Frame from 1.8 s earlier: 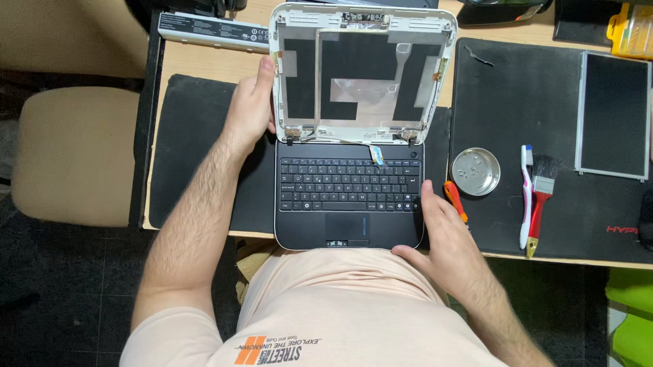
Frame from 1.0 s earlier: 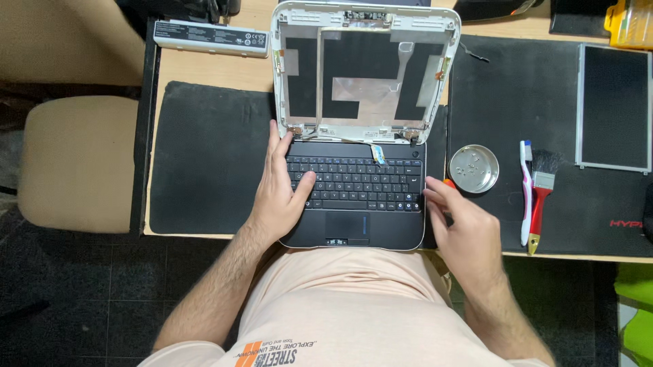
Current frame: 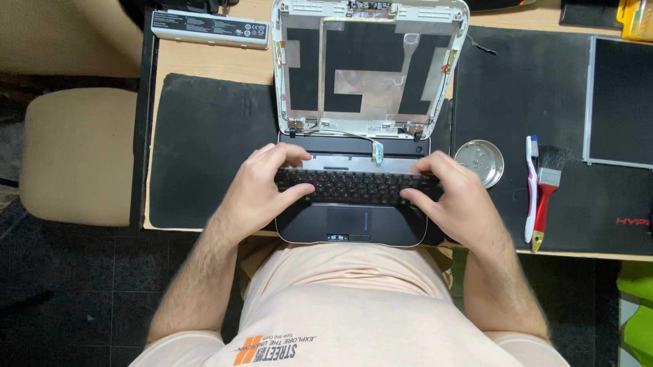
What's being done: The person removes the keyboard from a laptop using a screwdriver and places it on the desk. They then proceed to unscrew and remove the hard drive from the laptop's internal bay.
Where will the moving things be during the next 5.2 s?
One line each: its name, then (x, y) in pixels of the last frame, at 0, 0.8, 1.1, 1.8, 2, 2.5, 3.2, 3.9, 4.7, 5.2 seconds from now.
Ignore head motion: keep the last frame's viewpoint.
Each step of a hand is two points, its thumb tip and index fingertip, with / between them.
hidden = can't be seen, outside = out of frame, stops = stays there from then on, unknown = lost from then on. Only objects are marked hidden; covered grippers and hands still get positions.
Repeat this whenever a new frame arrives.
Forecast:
black laptop keyboard with silver back: (357, 187) (356, 210) stops
orange-handled screwdriver: (452, 185) (452, 185) (452, 185) (445, 194) (418, 168) (337, 134) stops
left hand: (310, 189)/(309, 159) (337, 248)/(334, 178) (342, 241)/(339, 178) (336, 234)/(339, 181) (342, 231)/(340, 183) (344, 233)/(338, 187) stops
right hand: (410, 191)/(411, 174) (392, 233)/(392, 226) (438, 210)/(432, 206) (449, 213)/(449, 197) (414, 181)/(416, 163) (337, 156)/(341, 118) (332, 153)/(337, 122) stops

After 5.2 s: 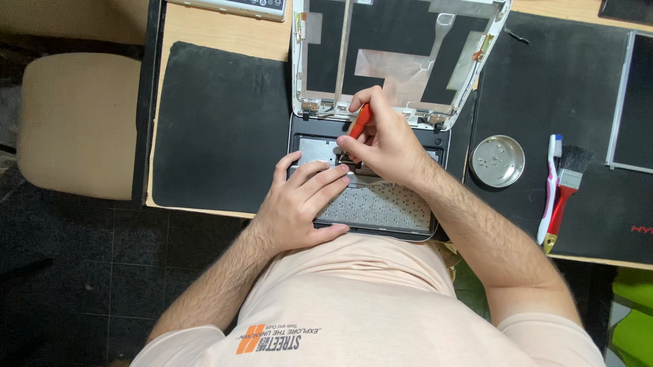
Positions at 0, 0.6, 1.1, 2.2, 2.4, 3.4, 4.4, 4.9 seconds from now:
black laptop keyboard with silver back: (362, 202) (363, 202) (364, 201) (363, 200) (363, 199) (236, 146) (243, 151) (243, 151)
orange-handled screwdriver: (358, 125) (383, 127) (379, 130) (420, 139) (441, 183) (457, 192) (466, 185) (466, 185)
left hand: (353, 227)/(349, 181) (352, 226)/(349, 180) (353, 226)/(349, 181) (352, 231)/(354, 182) (354, 231)/(355, 187) (253, 179)/(205, 156) (340, 171)/(290, 118) (331, 166)/(290, 121)
right hand: (345, 139)/(353, 109) (366, 143)/(383, 109) (365, 144)/(379, 114) (411, 146)/(405, 125) (412, 197)/(430, 188) (455, 201)/(467, 188) (408, 213)/(424, 180) (405, 218)/(421, 178)

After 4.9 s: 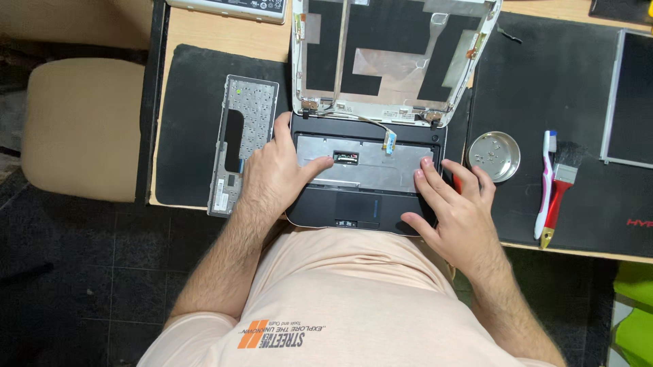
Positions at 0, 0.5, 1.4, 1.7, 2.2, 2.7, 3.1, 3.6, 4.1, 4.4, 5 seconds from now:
silver metal cover plate: (365, 165) (365, 165) (365, 165) (365, 165) (366, 168) (364, 167) (361, 168) (362, 192) (365, 185) (347, 196) (318, 171)
left hand: (329, 163)/(289, 120) (344, 175)/(336, 166) (356, 167)/(335, 165) (357, 166)/(337, 163) (347, 159)/(344, 138) (344, 156)/(341, 141) (336, 157)/(332, 140) (342, 187)/(336, 186) (317, 205)/(319, 191) (303, 243)/(312, 238) (271, 191)/(275, 174)
right hand: (402, 213)/(417, 174) (401, 210)/(416, 176) (395, 215)/(406, 178) (394, 214)/(406, 178) (394, 215)/(409, 175) (391, 224)/(400, 184) (391, 225)/(395, 184) (414, 200)/(426, 187) (430, 160)/(440, 148) (427, 170)/(402, 127) (356, 169)/(373, 122)

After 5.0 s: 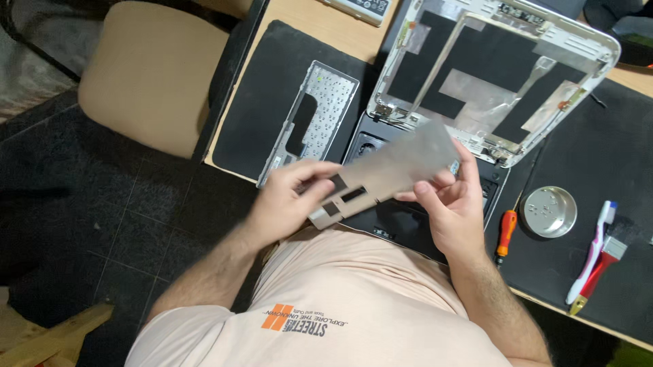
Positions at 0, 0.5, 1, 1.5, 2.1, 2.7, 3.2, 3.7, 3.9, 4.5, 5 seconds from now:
small white and black laptop: (439, 138) (439, 138) (439, 138) (439, 138) (439, 138) (439, 138) (439, 138) (439, 138) (435, 136) (421, 177) (421, 179)
black laptop keyboard with silver back: (308, 129) (308, 128) (307, 126) (307, 124) (275, 91) (268, 65) (273, 61) stops
silver metal cover plate: (382, 174) (312, 130) (314, 126) (310, 125) (294, 106) hidden hidden hidden hidden hidden hidden
black screen bezel frame: hidden hidden hidden hidden hidden hidden hidden hidden hidden (482, 37) (469, 43)
left hand: (333, 181)/(341, 166) (276, 153)/(276, 135) (324, 198)/(298, 150) (276, 183)/(282, 166) (247, 142)/(234, 122) (279, 114)/(274, 89) (284, 111)/(274, 86) (388, 110)/(372, 60) (387, 71)/(377, 42) (345, 70)/(360, 114) (392, 64)/(377, 33)
right hand: (418, 183)/(448, 142) (401, 206)/(405, 175) (400, 206)/(402, 179) (401, 206)/(399, 185) (401, 205)/(399, 183) (397, 209)/(395, 190) (395, 209)/(392, 191) (481, 171)/(514, 148) (516, 156)/(577, 126) (617, 222)/(530, 174) (619, 209)/(520, 158)

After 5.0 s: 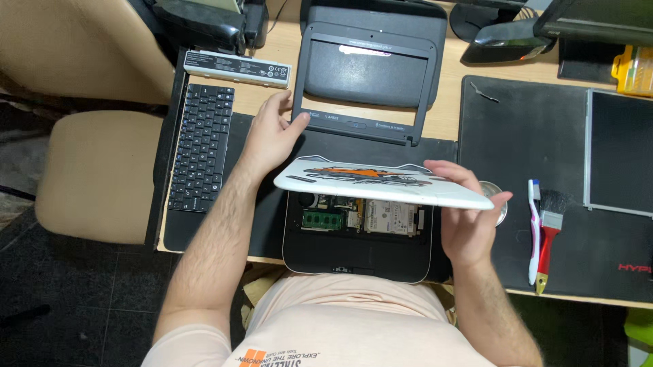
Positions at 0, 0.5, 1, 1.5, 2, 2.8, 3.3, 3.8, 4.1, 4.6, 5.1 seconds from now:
small white and black laptop: (365, 207) (364, 207) (369, 208) (366, 207) (368, 208) (365, 209) (363, 210) (364, 210) (362, 208) (362, 181) (361, 168)
black screen bezel frame: (364, 85) (363, 78) (245, 103) (203, 146) (228, 152) (219, 146) stops
left hand: (308, 117)/(288, 94) (295, 116)/(295, 106) (227, 181)/(221, 179) (222, 211)/(215, 211) (223, 232)/(217, 231) (232, 209)/(237, 202) (231, 210)/(235, 200) (267, 205)/(265, 181) (281, 168)/(299, 156) (280, 132)/(290, 157) (291, 107)/(293, 145)
right hand: (515, 197)/(433, 171) (505, 204)/(432, 174) (494, 222)/(457, 168) (475, 220)/(458, 169) (480, 219)/(460, 169) (477, 217)/(456, 170) (475, 218)/(455, 171) (460, 210)/(471, 201) (382, 240)/(388, 231) (382, 237)/(380, 233) (383, 235)/(380, 233)

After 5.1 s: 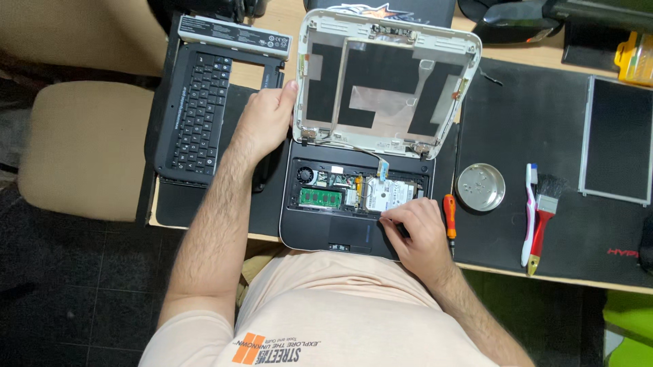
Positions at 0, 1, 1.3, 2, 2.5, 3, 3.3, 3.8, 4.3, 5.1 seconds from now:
orange-handled screwdriver: (450, 215) (450, 215) (450, 217) (460, 204) (390, 161) (381, 159) (382, 162) (377, 168) (384, 154) (384, 150)
left hand: (293, 81)/(294, 122) (318, 189)/(307, 170) (316, 190)/(304, 171) (327, 199)/(317, 175) (326, 196)/(317, 175) (324, 195)/(317, 177) (325, 193)/(317, 177) (326, 194)/(319, 179) stops
right hand: (383, 216)/(381, 214) (406, 214)/(412, 194) (436, 213)/(444, 202) (461, 216)/(457, 190) (380, 172)/(390, 156) (382, 162)/(386, 151) (384, 167)/(386, 150) (387, 170)/(390, 153) (389, 151)/(390, 144) (390, 150)/(388, 143)

